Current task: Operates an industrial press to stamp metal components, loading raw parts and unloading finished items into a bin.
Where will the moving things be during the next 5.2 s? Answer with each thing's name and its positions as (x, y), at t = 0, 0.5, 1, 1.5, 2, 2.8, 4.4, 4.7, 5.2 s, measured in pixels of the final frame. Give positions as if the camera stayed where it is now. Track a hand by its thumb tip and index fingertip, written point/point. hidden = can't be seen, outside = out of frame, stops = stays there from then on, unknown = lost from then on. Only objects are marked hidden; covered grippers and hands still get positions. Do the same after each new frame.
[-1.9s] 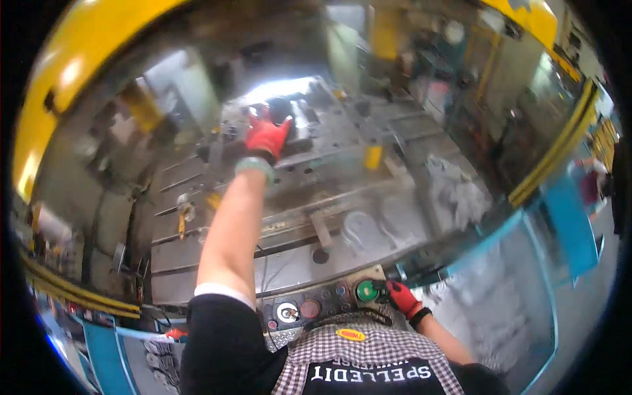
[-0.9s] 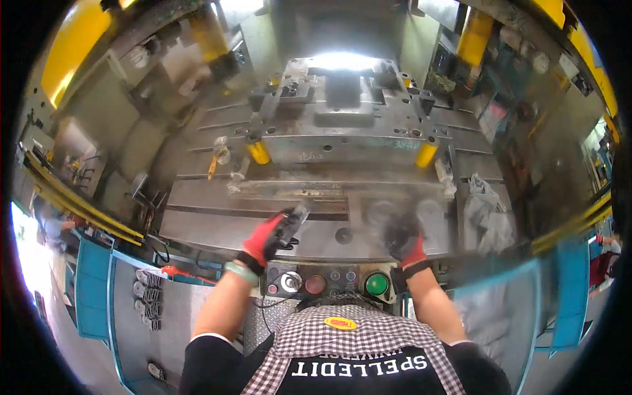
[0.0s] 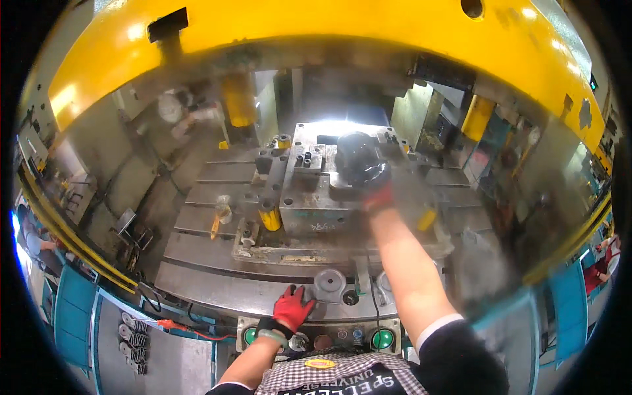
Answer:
stamped metal bracket with round head: (354, 153) (351, 157) (351, 157) (351, 157) (352, 155) (352, 152) (331, 282) stops
stamped metal bracket with round head: (385, 286) (385, 286) (385, 286) (385, 286) (385, 286) (385, 286) (370, 164) (356, 155) (356, 159)
left hand: (314, 302)/(301, 287) (285, 312)/(279, 307) (274, 346)/(257, 333) (271, 344)/(255, 330) (271, 344)/(257, 329) (374, 166)/(349, 142) (343, 303)/(331, 280) (314, 303)/(302, 286) (263, 327)/(253, 325)
right hand: (392, 159)/(367, 144) (379, 233)/(356, 231) (379, 354)/(378, 340) (377, 352)/(378, 340) (375, 351)/(377, 339) (396, 331)/(389, 330) (407, 184)/(386, 172) (385, 150)/(365, 140) (374, 301)/(367, 300)

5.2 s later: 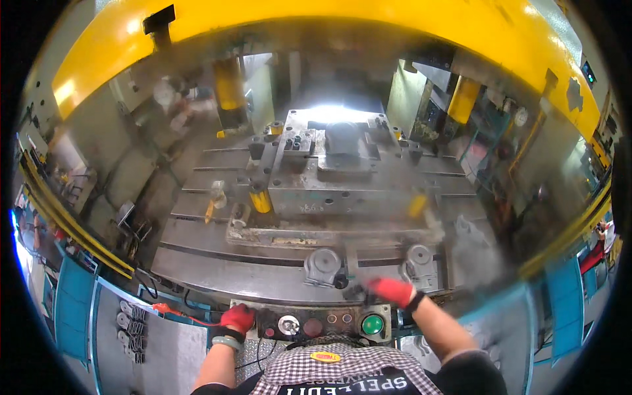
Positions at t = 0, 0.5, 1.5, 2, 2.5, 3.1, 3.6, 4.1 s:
stamped metal bracket with round head: (343, 141) (343, 141) (343, 141) (343, 141) (343, 140) (324, 262) stops
stamped metal bracket with round head: (420, 262) (420, 262) (420, 262) (420, 262) (419, 263) (419, 262) (379, 183) (346, 140)
left hand: (255, 310)/(245, 309) (252, 325)/(244, 315) (251, 324)/(244, 315) (353, 162)/(336, 138) (343, 118)/(333, 118) (327, 274)/(318, 254) (337, 287)/(327, 263) (268, 292)/(255, 279)
right hand: (363, 284)/(356, 284) (364, 339)/(364, 328) (365, 339)/(363, 328) (374, 329)/(372, 322) (443, 281)/(427, 274) (442, 272)/(425, 262) (417, 208)/(394, 194) (375, 133)/(356, 125)

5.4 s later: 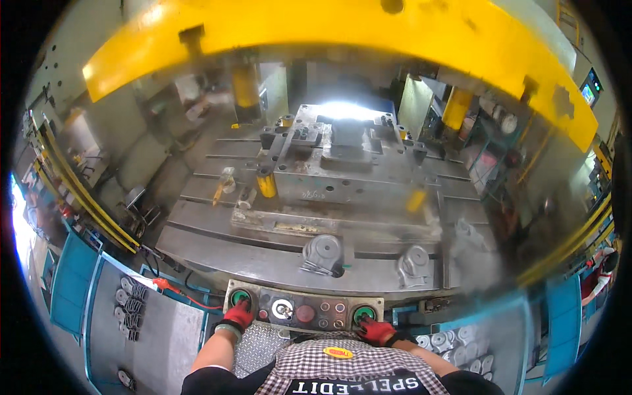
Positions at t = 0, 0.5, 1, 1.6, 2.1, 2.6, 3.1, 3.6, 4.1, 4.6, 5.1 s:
stamped metal bracket with round head: (347, 135) (347, 135) (347, 135) (349, 134) (302, 143) (279, 250) stops
stamped metal bracket with round head: (414, 264) (414, 264) (414, 264) (414, 264) (416, 262) (415, 262) (350, 140) (349, 137) stops
left hand: (255, 310)/(246, 300) (252, 311)/(245, 301) (262, 305)/(254, 300) (367, 144)/(350, 122) (279, 143)/(289, 143) (290, 265)/(277, 246) (274, 268)/(262, 251) (240, 278)/(232, 269) (253, 315)/(241, 298) stops
right hand: (356, 334)/(359, 321) (356, 333)/(359, 322) (356, 330)/(359, 321) (402, 318)/(397, 318) (445, 269)/(427, 262) (433, 278)/(416, 265) (385, 145)/(367, 131) (379, 140)/(356, 134) (360, 337)/(362, 323) stops

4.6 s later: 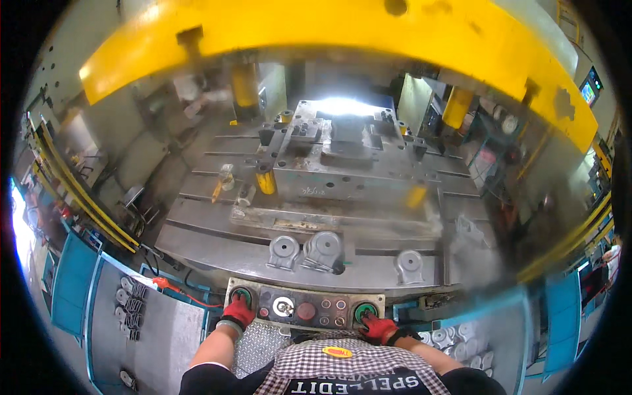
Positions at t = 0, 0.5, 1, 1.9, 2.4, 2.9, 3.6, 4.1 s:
stamped metal bracket with round head: (347, 131) (347, 131) (347, 131) (324, 122) (315, 240) (325, 244) stops
stamped metal bracket with round head: (409, 267) (409, 267) (409, 267) (412, 269) (408, 265) (367, 183) (312, 208) (316, 193)
left hand: (256, 311)/(241, 294) (253, 311)/(240, 293) (258, 300)/(249, 293) (332, 107)/(337, 108) (318, 260)/(310, 237) (334, 272)/(329, 244) (314, 223)/(318, 217) (302, 203)/(311, 197)
right hand: (357, 331)/(362, 318) (358, 330)/(363, 319) (360, 328)/(363, 317) (433, 280)/(415, 272) (435, 282)/(418, 273) (425, 198)/(399, 179) (330, 219)/(331, 206) (338, 209)/(343, 202)

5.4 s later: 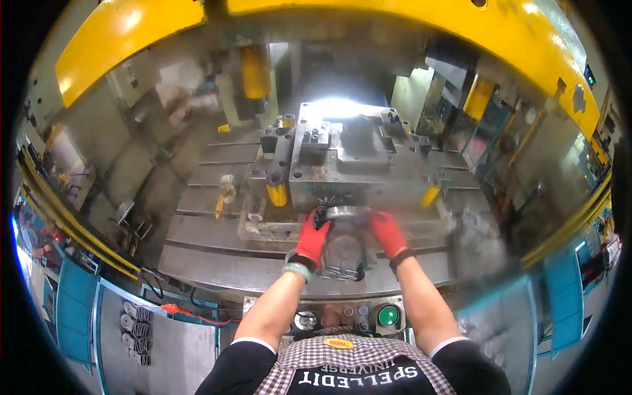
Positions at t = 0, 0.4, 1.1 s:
stamped metal bracket with round head: (347, 213) (353, 160) (365, 135)
left hand: (330, 222)/(320, 207) (328, 161)/(323, 140) (325, 303)/(325, 279)
right hand: (369, 219)/(366, 219) (400, 183)/(376, 172) (397, 126)/(376, 118)

